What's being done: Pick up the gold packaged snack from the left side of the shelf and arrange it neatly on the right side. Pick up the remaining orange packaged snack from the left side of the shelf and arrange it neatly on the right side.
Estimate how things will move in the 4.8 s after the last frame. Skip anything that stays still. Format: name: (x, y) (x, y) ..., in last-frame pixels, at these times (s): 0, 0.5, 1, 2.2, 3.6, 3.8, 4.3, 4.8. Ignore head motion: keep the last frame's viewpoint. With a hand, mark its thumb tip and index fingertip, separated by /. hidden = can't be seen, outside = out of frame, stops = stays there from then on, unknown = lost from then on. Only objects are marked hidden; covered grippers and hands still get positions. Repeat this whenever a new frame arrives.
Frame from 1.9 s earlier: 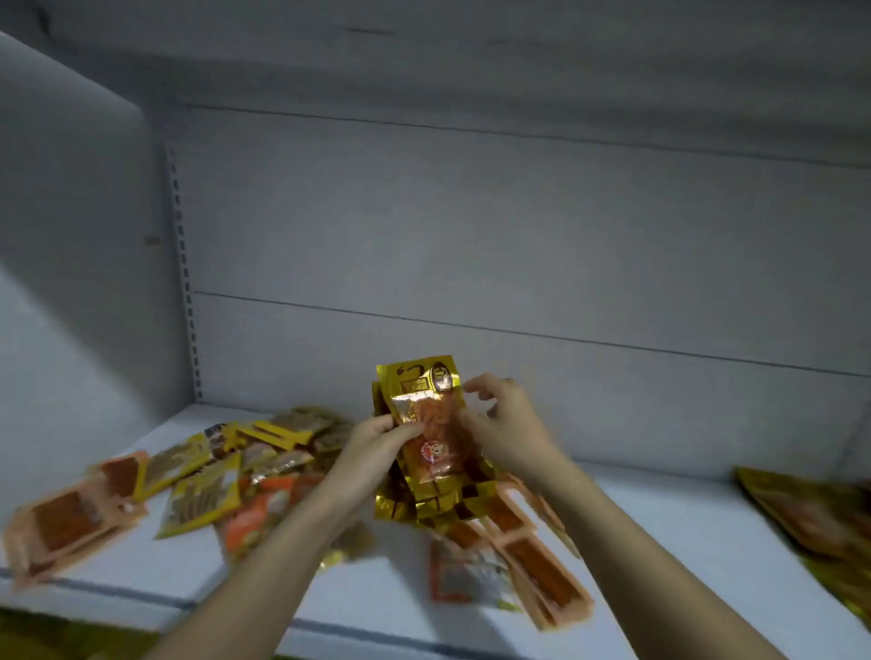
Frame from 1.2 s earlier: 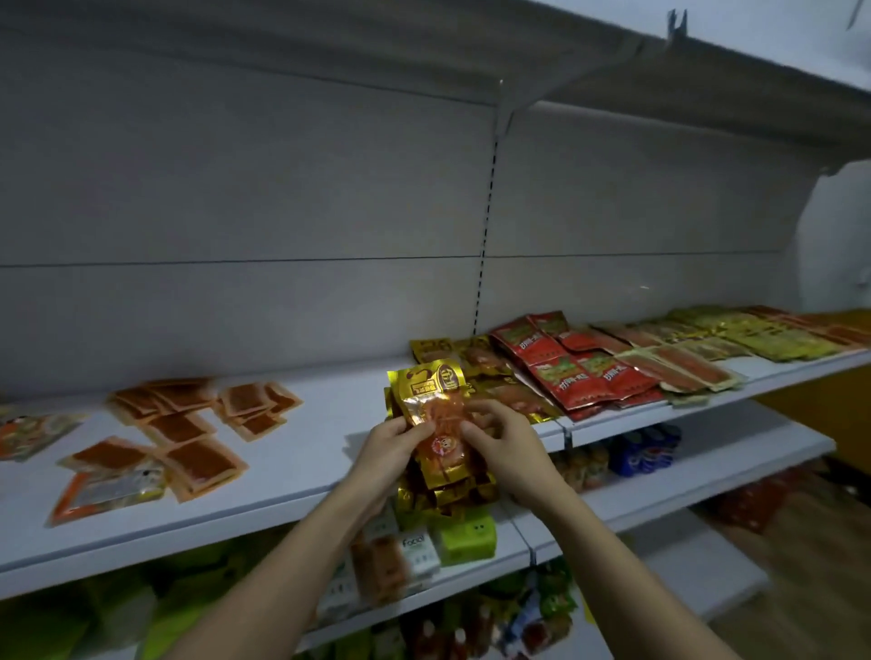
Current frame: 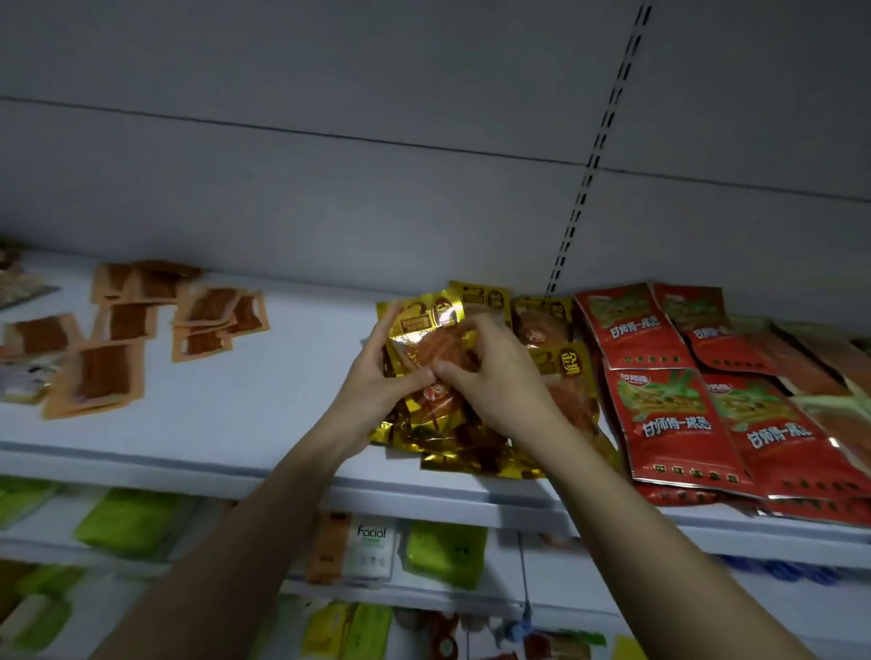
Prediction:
bunch of gold snack packets: (429, 367) (402, 364) (336, 345) (447, 283) (482, 297) stops
gold snack packet: hidden (479, 346) (471, 403) (463, 404) stops
left hand: (442, 369)/(412, 300) (407, 346)/(379, 312) (319, 331)/(287, 326) (459, 276)/(453, 259) (375, 316)/(379, 304) (298, 337)/(304, 325) (38, 368)/(62, 360) (47, 330)/(62, 319)
right hand: (433, 362)/(457, 325) (498, 333)/(513, 304) (475, 391)/(486, 364) (564, 311)/(560, 300) (446, 286)/(446, 304) (366, 321)/(368, 335) (118, 359)/(114, 379) (114, 352)/(124, 345)

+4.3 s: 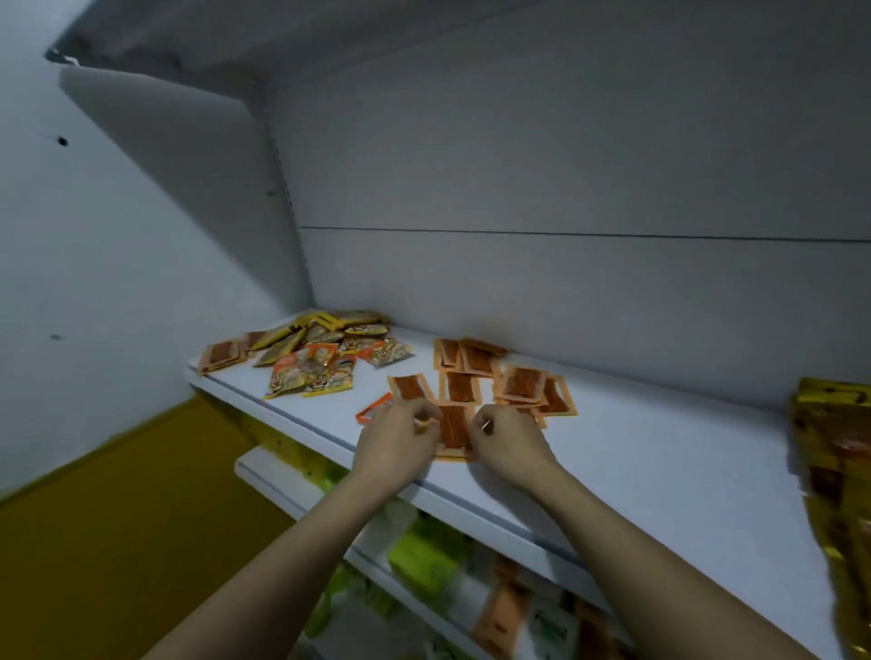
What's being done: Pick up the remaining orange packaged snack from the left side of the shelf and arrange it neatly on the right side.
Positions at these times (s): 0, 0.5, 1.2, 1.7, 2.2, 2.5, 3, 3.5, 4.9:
bunch of orange snack packets: (478, 358) (478, 358) (478, 358) (473, 343) (453, 322) (455, 346) (454, 346) (464, 347) (463, 336)
left hand: (434, 419)/(444, 415) (429, 389)/(432, 381) (479, 385)/(485, 365) (454, 330)/(464, 323) (451, 304)/(465, 320) (461, 333)/(465, 328) (456, 335)/(469, 321) (464, 344)/(470, 312) (456, 326)/(462, 310)
right hand: (476, 422)/(469, 438) (466, 414)/(469, 410) (480, 391)/(507, 388) (489, 352)/(488, 339) (452, 332)/(450, 332) (477, 336)/(483, 342) (494, 352)/(512, 341) (490, 329)/(505, 327) (499, 377)/(534, 373)

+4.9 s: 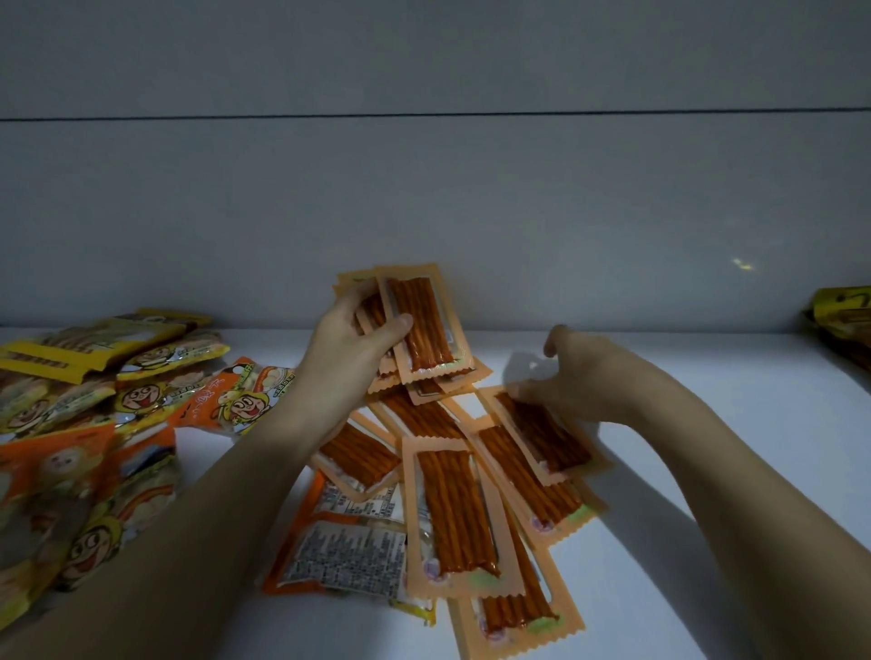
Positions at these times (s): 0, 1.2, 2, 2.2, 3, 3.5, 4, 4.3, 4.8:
bunch of orange snack packets: (415, 327) (496, 318) hidden hidden hidden hidden outside outside outside
left hand: (405, 313)/(400, 277) (516, 321)/(501, 265) outside unknown
right hand: (505, 384)/(543, 359) (554, 265)/(559, 273) unknown

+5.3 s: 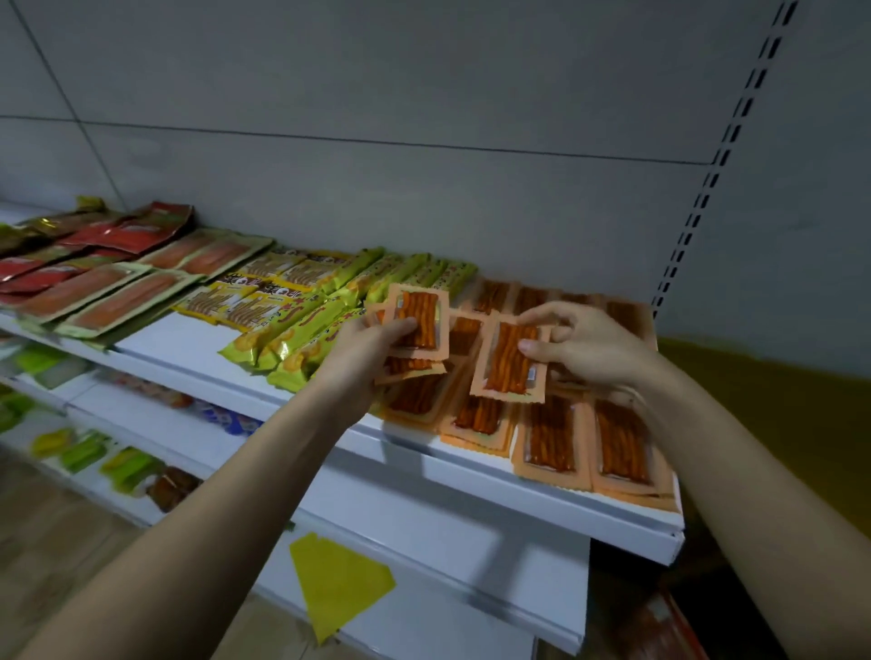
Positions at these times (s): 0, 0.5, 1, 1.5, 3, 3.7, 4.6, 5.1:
bunch of orange snack packets: (414, 328) (445, 321) (500, 351) (498, 356) hidden hidden hidden hidden
left hand: (416, 323)/(422, 320) (449, 323)/(448, 318) (497, 338)/(508, 336) (498, 339)/(492, 331) (433, 332)/(417, 321) outside outside outside
right hand: (518, 345)/(512, 324) (493, 342)/(496, 327) (588, 347)/(603, 321) (551, 375)/(556, 369) (445, 331)/(450, 329) outside outside outside

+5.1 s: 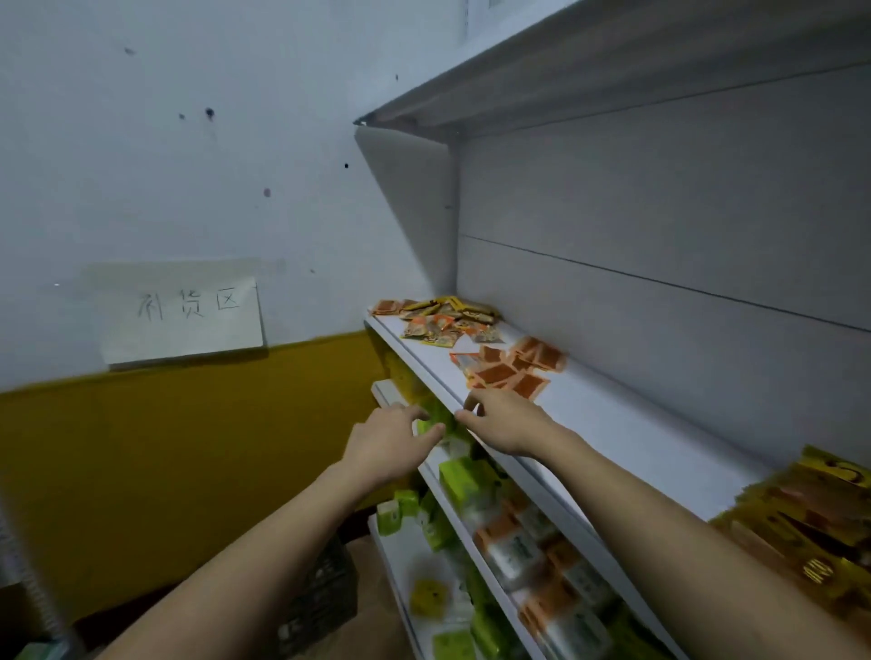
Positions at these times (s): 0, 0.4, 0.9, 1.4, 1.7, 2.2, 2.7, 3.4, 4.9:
bunch of orange snack packets: (523, 386) (523, 386) (523, 386) (523, 386) (502, 397) (476, 346) (487, 337) (519, 360) (476, 340)
left hand: (447, 418)/(429, 415) (428, 357)/(423, 356) (462, 343)/(463, 340) (471, 349)/(480, 341) (466, 337)/(473, 337) (466, 331)/(472, 332) (478, 324)/(486, 323) (496, 338)/(504, 335) (462, 333)/(468, 320)
right hand: (453, 407)/(465, 409) (439, 357)/(442, 363) (503, 336)/(498, 339) (488, 363)/(514, 358) (489, 363)/(502, 365) (481, 314)/(475, 316) (528, 376)/(551, 386) (528, 341)/(530, 345) (473, 325)/(483, 331)

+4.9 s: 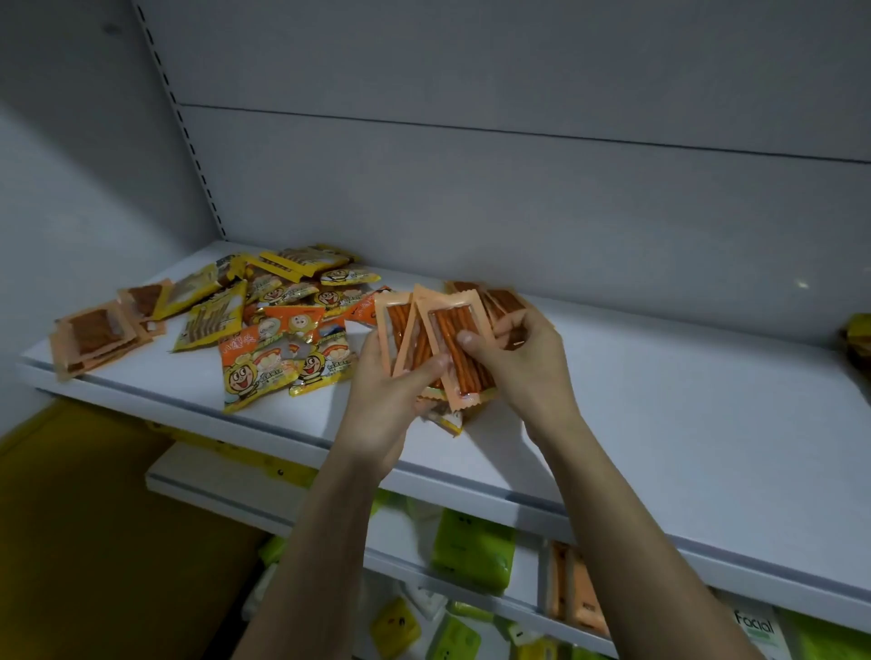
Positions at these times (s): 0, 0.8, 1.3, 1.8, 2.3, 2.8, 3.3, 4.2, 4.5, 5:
bunch of orange snack packets: (440, 344) (417, 301) (433, 302) (566, 342) outside hidden hidden hidden hidden outside
left hand: (444, 355)/(427, 318) (411, 297)/(402, 278) (422, 303)/(416, 282) (540, 323)/(548, 305) outside unknown
right hand: (462, 330)/(487, 332) (514, 330)/(533, 327) (517, 293)/(505, 298) (605, 360)/(602, 355) outside unknown

